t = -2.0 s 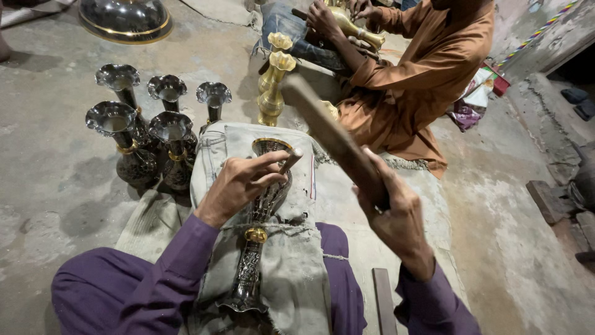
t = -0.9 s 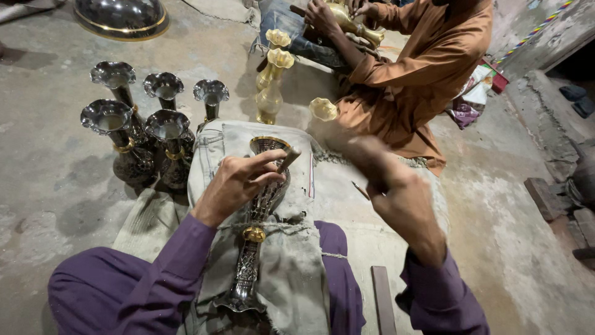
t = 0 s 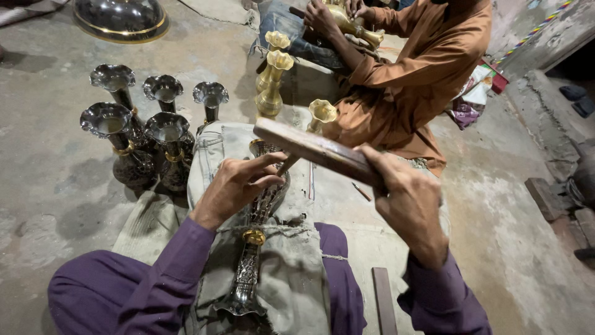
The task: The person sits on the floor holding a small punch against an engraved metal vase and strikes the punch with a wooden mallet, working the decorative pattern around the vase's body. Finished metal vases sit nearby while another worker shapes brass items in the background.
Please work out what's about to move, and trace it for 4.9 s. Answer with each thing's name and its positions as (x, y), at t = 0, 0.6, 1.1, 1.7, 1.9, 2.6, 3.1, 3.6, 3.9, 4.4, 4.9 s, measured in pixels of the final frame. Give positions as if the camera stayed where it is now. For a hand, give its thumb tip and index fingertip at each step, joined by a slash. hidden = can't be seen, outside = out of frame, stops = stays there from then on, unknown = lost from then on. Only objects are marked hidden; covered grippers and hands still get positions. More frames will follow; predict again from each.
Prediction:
flat wooden mallet stick: (330, 155) (342, 159) (408, 111) (357, 148) (372, 122) (349, 160) (360, 163) (356, 167) (361, 164) (354, 165) (363, 163)
right hand: (375, 174)/(362, 149) (388, 184)/(376, 155) (376, 174)/(390, 136) (381, 188)/(371, 160) (383, 176)/(385, 151) (381, 178)/(372, 151) (381, 180)/(373, 153) (386, 187)/(374, 159) (388, 182)/(383, 155) (385, 181)/(376, 158) (375, 191)/(369, 159)

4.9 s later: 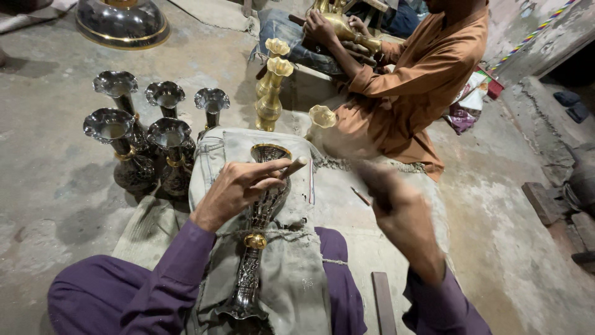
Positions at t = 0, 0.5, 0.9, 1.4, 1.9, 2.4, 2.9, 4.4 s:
flat wooden mallet stick: (363, 167) (369, 231) (343, 173) (346, 185) (352, 149) (355, 154) (386, 110) (372, 119)
small metal punch: (292, 168) (248, 140) (288, 152) (289, 154) (289, 154) (290, 153) stops
left hand: (279, 183)/(287, 162) (254, 161)/(251, 135) (285, 171)/(292, 145) (284, 172)/(290, 145) (286, 170)/(290, 148) (284, 168)/(290, 143) stops
right hand: (375, 195)/(369, 163) (309, 252)/(325, 240) (345, 220)/(356, 192) (370, 209)/(361, 177) (387, 185)/(382, 143) (388, 183)/(382, 142) (398, 170)/(397, 127) (386, 167)/(393, 121)

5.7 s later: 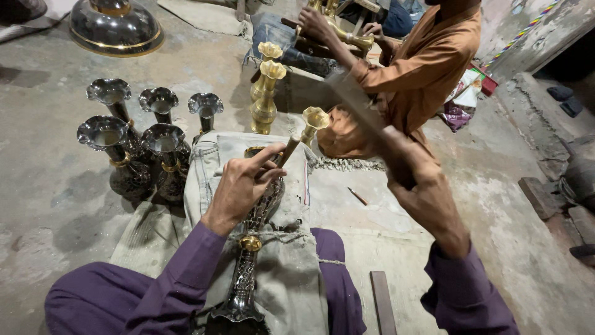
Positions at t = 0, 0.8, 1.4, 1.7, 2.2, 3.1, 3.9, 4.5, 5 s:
flat wooden mallet stick: (372, 126) (368, 139) (373, 135) (358, 159) (363, 155) (365, 145) (365, 155) (362, 137) (357, 142)
right hand: (388, 175)/(387, 131) (396, 177)/(392, 131) (392, 181)/(388, 137) (391, 186)/(382, 142) (387, 187)/(381, 143) (383, 184)/(384, 139) (392, 181)/(382, 135) (394, 172)/(382, 128) (387, 186)/(375, 139)

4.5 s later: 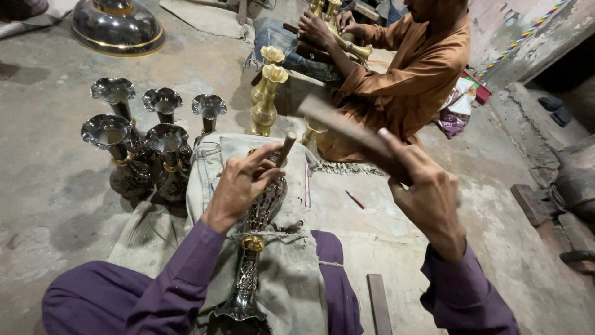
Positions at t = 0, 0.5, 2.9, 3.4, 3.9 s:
small metal punch: (284, 152) (283, 151) (222, 167) (240, 161) (248, 163)
engraved dark metal vase with gold bands: (254, 231) (254, 231) (254, 231) (256, 228) (267, 233)
left hand: (279, 171)/(285, 147) (279, 171)/(284, 145) (221, 193)/(227, 160) (245, 182)/(243, 156) (252, 184)/(246, 149)
right hand: (393, 176)/(383, 132) (387, 189)/(376, 143) unknown

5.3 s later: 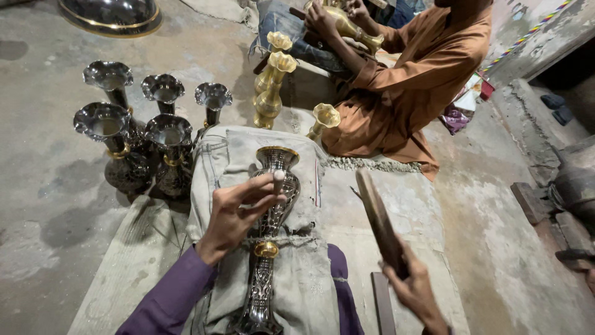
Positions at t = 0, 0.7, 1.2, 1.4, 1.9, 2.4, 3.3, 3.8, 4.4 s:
flat wooden mallet stick: (381, 226) (363, 179) (357, 169) (358, 172) (358, 167) (354, 164) (360, 173) (365, 170) (373, 156)
small metal punch: (278, 183) (278, 182) (277, 181) (277, 183) (278, 183) (280, 183) (285, 183) (284, 183) (293, 179)
left hand: (277, 199)/(279, 175) (277, 197)/(276, 170) (276, 198)/(276, 172) (276, 198)/(274, 172) (277, 197)/(277, 173) (276, 199)/(278, 173) (279, 199)/(282, 171) (280, 195)/(286, 171) (285, 192)/(293, 169)
right hand: (381, 265)/(393, 233) (394, 198)/(378, 167) (390, 182)/(374, 146) (393, 185)/(374, 145) (393, 182)/(378, 145) (391, 187)/(379, 142) (390, 182)/(376, 152) (397, 198)/(382, 153) (394, 186)/(382, 151)

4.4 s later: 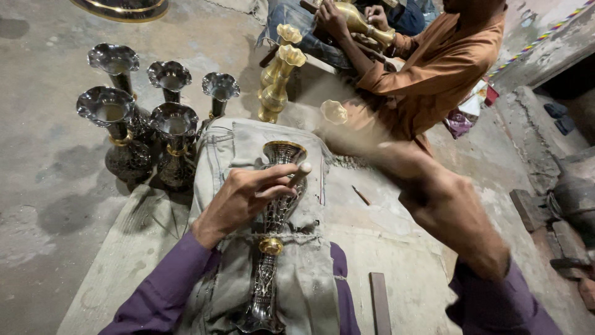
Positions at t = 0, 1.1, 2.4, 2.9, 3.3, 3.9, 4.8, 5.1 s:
flat wooden mallet stick: (381, 156) (363, 169) (374, 159) (374, 165) (375, 139) (379, 167) (400, 152) (348, 170)
small metal punch: (298, 175) (293, 175) (296, 175) (297, 176) (299, 174) (301, 173) (311, 174) (303, 176)
right hand: (400, 188)/(391, 151) (391, 189)/(374, 154) (385, 186)/(378, 149) (381, 185)/(375, 148) (388, 179)/(397, 140) (389, 194)/(386, 164) (394, 198)/(400, 163) (393, 191)/(392, 161)

